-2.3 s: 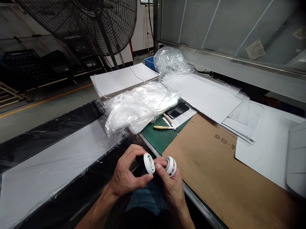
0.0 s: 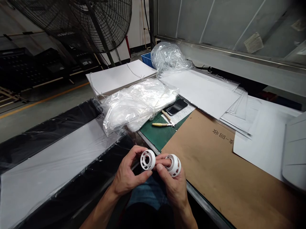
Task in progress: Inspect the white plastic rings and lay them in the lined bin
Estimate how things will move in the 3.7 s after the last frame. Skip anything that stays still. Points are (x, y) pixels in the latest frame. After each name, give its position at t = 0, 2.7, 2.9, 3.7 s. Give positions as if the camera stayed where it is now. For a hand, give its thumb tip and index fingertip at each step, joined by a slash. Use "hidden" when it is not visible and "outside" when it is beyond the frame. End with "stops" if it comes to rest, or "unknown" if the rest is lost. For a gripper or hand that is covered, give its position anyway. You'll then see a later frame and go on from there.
white plastic ring: (172, 164) hidden (154, 154) (152, 163)
white plastic ring: (176, 167) hidden (179, 157) (169, 158)

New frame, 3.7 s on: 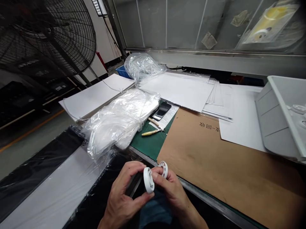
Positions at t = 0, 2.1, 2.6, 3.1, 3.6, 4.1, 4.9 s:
white plastic ring: (149, 180) (254, 178) outside stops
white plastic ring: (164, 170) outside (226, 183) (181, 188) (169, 183) (170, 181) (175, 187)
right hand: (152, 174)/(150, 184) (276, 180)/(268, 184) (213, 188)/(211, 188) (169, 205)/(173, 209) (166, 198)/(167, 188) (168, 192)/(170, 187) (180, 167)/(179, 191)

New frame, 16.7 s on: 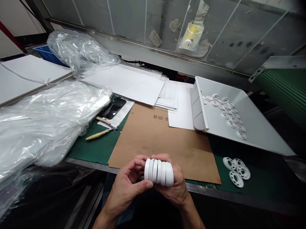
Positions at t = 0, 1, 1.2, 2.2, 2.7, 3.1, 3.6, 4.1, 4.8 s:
left hand: (154, 182)/(148, 171) (154, 185)/(149, 173) (154, 183)/(149, 175) (157, 189)/(148, 172) (157, 183)/(156, 162) (161, 181)/(160, 164) (161, 181)/(155, 164) (159, 180)/(152, 164) (160, 186)/(153, 164)
right hand: (147, 187)/(151, 167) (150, 188)/(154, 162) (150, 189)/(155, 163) (151, 192)/(156, 164) (152, 191)/(156, 162) (153, 188)/(156, 161) (151, 189)/(155, 162) (151, 193)/(154, 162) (149, 193)/(153, 160)

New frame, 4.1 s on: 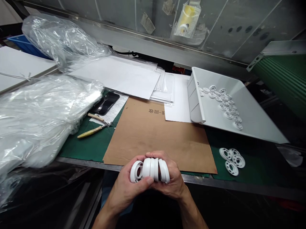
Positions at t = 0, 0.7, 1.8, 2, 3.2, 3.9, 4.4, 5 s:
left hand: (154, 175)/(147, 160) (155, 181)/(149, 160) (161, 180)/(149, 153) (161, 183)/(149, 150) (157, 175)/(151, 153) (160, 177)/(150, 150) (160, 176)/(148, 149) (158, 183)/(148, 151)
right hand: (146, 189)/(149, 158) (145, 189)/(148, 156) (141, 185)/(151, 150) (139, 184)/(151, 149) (148, 180)/(152, 158) (147, 177)/(152, 152) (143, 185)/(150, 157) (144, 188)/(149, 164)

